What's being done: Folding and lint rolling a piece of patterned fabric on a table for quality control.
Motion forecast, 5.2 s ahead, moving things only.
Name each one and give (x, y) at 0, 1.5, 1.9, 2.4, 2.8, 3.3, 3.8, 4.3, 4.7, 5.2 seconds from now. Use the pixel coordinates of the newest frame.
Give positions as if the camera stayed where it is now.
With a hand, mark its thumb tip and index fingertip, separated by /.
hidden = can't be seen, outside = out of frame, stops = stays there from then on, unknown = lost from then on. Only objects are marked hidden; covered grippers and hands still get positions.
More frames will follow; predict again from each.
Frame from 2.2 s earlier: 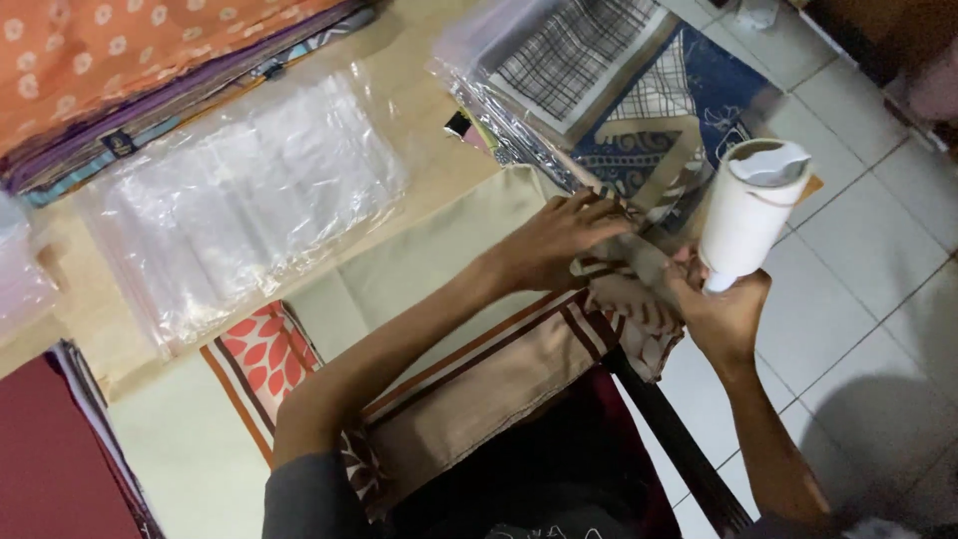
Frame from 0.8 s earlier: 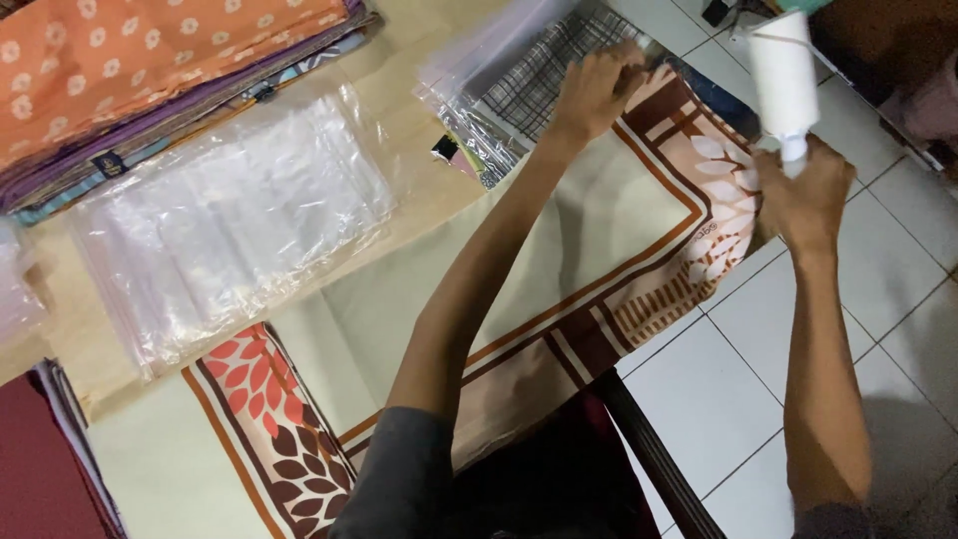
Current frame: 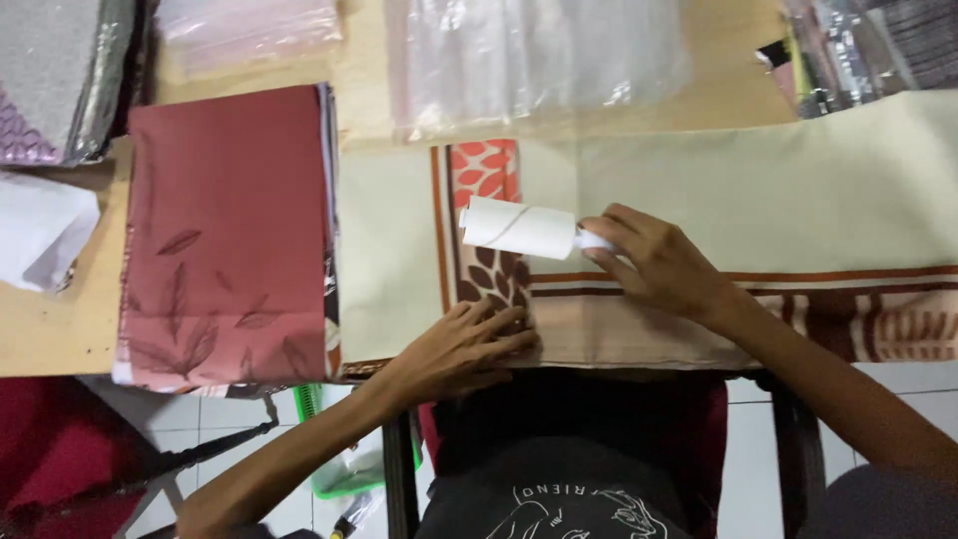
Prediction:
white lint roller: (527, 231) (473, 87) (487, 82) (468, 82) (467, 82) (470, 85) (472, 83) (475, 81) (474, 82) (491, 128)
cream fabric with leaf-patterned border: (674, 225) (650, 244) (649, 243) (658, 240) (673, 242) (671, 243) (677, 241) (676, 244) (675, 244) (667, 250)
left hand: (512, 374)/(539, 334) (339, 378)/(357, 365) (338, 380)/(355, 363) (449, 360)/(468, 336) (501, 365)/(503, 364) (502, 370)/(504, 361) (511, 332)/(531, 336) (515, 344)/(534, 340) (511, 354)/(535, 348) (520, 385)/(540, 303)
right hand: (591, 248)/(579, 230) (502, 149)/(506, 140) (523, 140)/(532, 141) (493, 159)/(503, 140) (497, 152)/(506, 143) (501, 145)/(512, 146) (507, 144)/(515, 147) (505, 141)/(515, 143) (509, 144)/(516, 144) (529, 165)/(541, 164)

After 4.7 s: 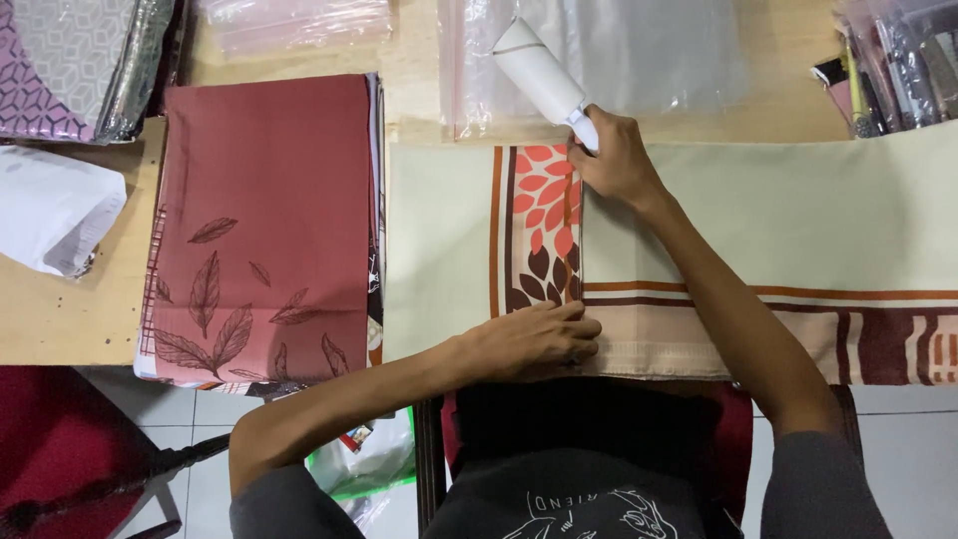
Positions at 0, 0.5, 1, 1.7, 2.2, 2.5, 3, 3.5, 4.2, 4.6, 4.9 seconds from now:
white lint roller: (542, 75) (568, 123) (554, 140) (421, 202) (496, 84) (458, 335) (637, 317) (898, 374) (872, 358) (790, 250) (590, 188)
left hand: (562, 357)/(587, 352) (586, 389)/(613, 307) (581, 399)/(607, 334) (484, 357)/(492, 297) (403, 304)/(395, 254) (402, 287)/(404, 244) (503, 299)/(485, 239) (531, 339)/(513, 255) (534, 351)/(517, 256) (555, 253)/(566, 195) (569, 213)/(564, 150)
right hand: (571, 141)/(578, 141) (606, 164)/(615, 164) (594, 159)/(603, 143) (471, 209)/(469, 194) (529, 169)/(540, 157) (476, 397)/(478, 393) (637, 387)/(647, 393) (848, 443)/(858, 460) (852, 429)/(878, 433) (757, 335)/(761, 327) (596, 251)/(590, 243)

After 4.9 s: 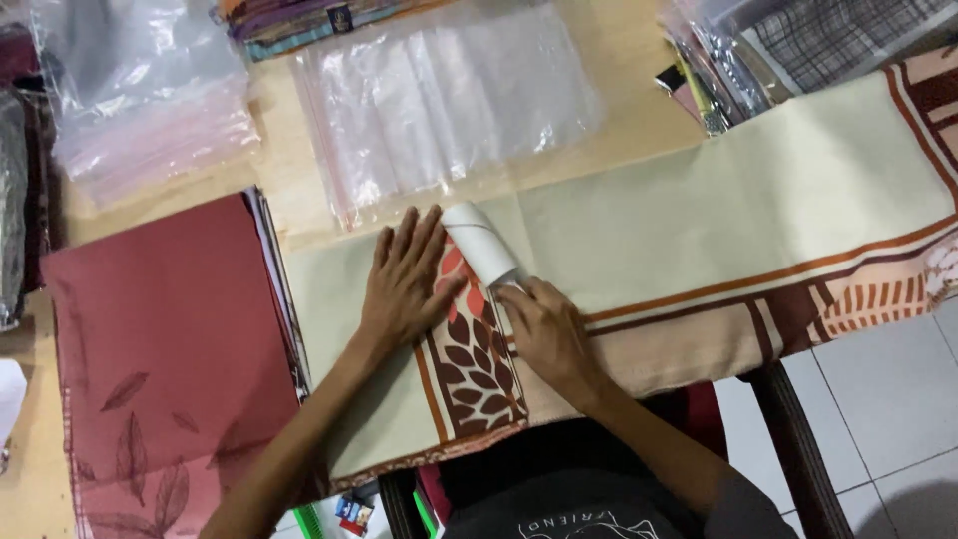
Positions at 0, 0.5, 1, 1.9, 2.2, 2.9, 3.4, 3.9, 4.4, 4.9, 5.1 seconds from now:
white lint roller: (482, 249) (732, 144) (526, 242) (567, 244) (718, 196) (684, 251) (609, 348) (719, 299) (546, 391) (802, 330) (668, 313)
left hand: (469, 278)/(449, 220) (472, 279)/(447, 213) (486, 302)/(448, 213) (484, 327)/(444, 214) (483, 324)/(443, 216) (508, 391)/(463, 315) (515, 404)/(462, 315) (522, 416)/(462, 313) stops
right hand: (504, 306)/(497, 298) (725, 200)/(714, 202) (545, 300)/(539, 301) (582, 299)/(576, 291) (713, 260)/(701, 253) (691, 311)/(685, 304) (614, 430)/(598, 426) (724, 368)/(716, 353) (568, 461)/(561, 450) (789, 398)/(770, 392) (665, 398)/(655, 389)

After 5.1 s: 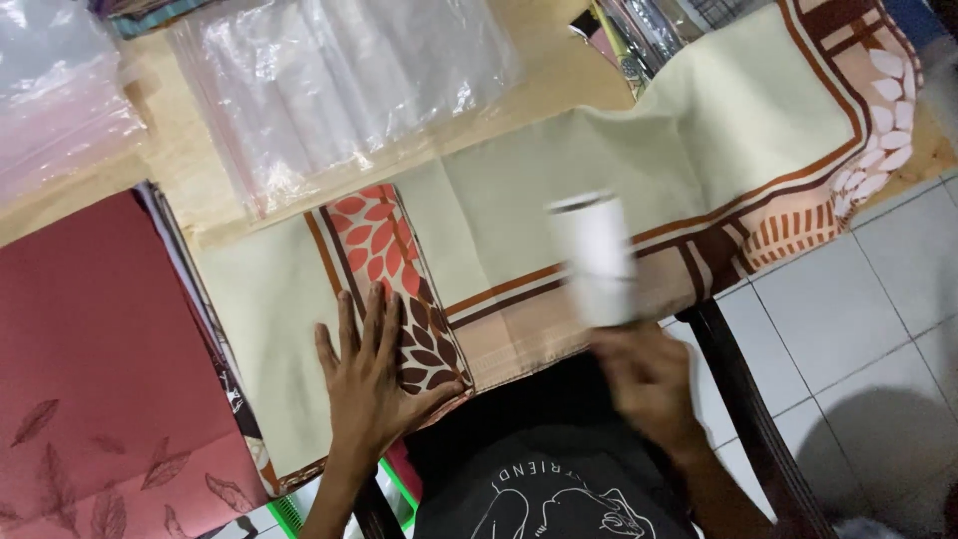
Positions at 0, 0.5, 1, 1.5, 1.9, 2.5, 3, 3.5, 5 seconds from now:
white lint roller: (597, 265) (559, 168) (433, 209) (812, 17) outside outside (700, 9) (464, 194) (596, 118)
left hand: (467, 391)/(394, 291) (468, 388)/(390, 290) (407, 272)/(366, 200) (404, 271)/(368, 198) (405, 274)/(370, 201) (406, 273)/(370, 199) (404, 247)/(384, 181) (425, 271)/(380, 176) (426, 276)/(380, 180)
right hand: (601, 349)/(591, 342) (567, 228)/(564, 217) (460, 267)/(450, 264) (758, 118)/(823, 90) (799, 15)/(817, 11) outside (697, 116)/(714, 88) (504, 249)/(499, 236) (602, 201)/(584, 197)

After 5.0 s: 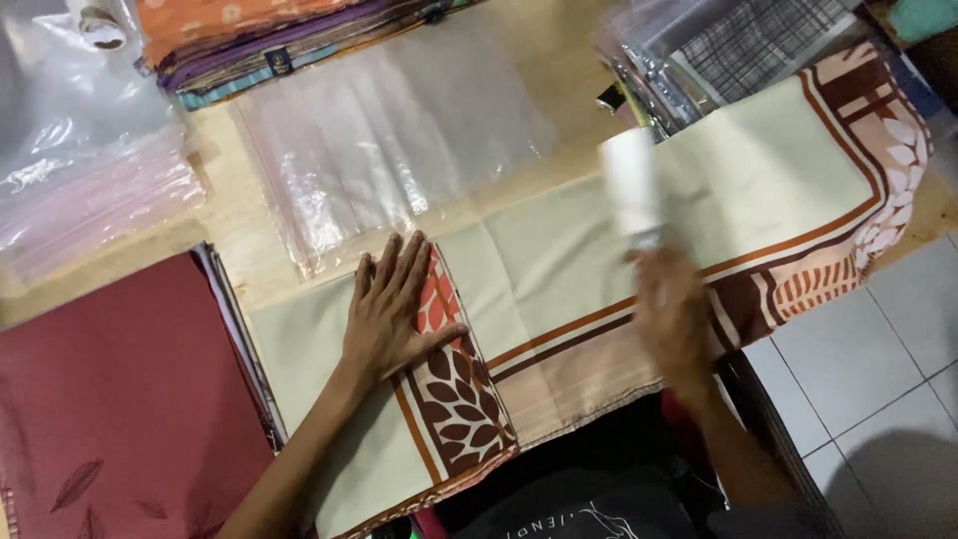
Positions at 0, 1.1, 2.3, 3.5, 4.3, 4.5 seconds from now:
white lint roller: (635, 190) (566, 248) (479, 308) (595, 266) (448, 322) (424, 309)
left hand: (472, 335)/(429, 244) (471, 338)/(427, 243) (473, 337)/(428, 243) (467, 336)/(426, 245) (544, 481)/(531, 388) (538, 465)/(537, 398)
right hand: (643, 265)/(624, 261) (585, 329)/(562, 320) (507, 370)/(496, 366) (611, 324)/(606, 312) (506, 343)/(501, 319) (474, 308)/(475, 291)

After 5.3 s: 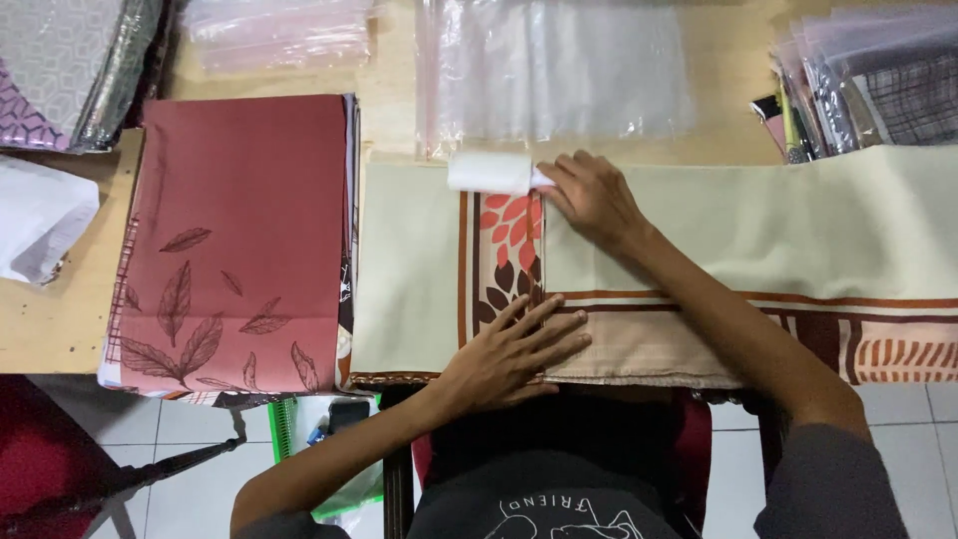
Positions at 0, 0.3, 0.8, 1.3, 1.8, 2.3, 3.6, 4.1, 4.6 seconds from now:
white lint roller: (495, 172) (472, 181) (403, 166) (396, 196) (391, 240) (401, 95) (391, 317) (487, 348) (599, 330)
left hand: (564, 396)/(592, 341) (511, 368)/(525, 308) (482, 373)/(488, 314) (441, 334)/(443, 277) (441, 353)/(445, 299) (438, 362)/(441, 303) (390, 192)/(399, 165) (418, 255)/(416, 220) (484, 337)/(462, 265)
right hand: (540, 187)/(540, 170) (532, 212)/(521, 187) (452, 180)/(449, 167) (453, 209)/(442, 193) (444, 245)/(436, 230) (453, 135)/(450, 127) (442, 328)/(445, 312) (496, 427)/(484, 418) (602, 398)/(585, 410)

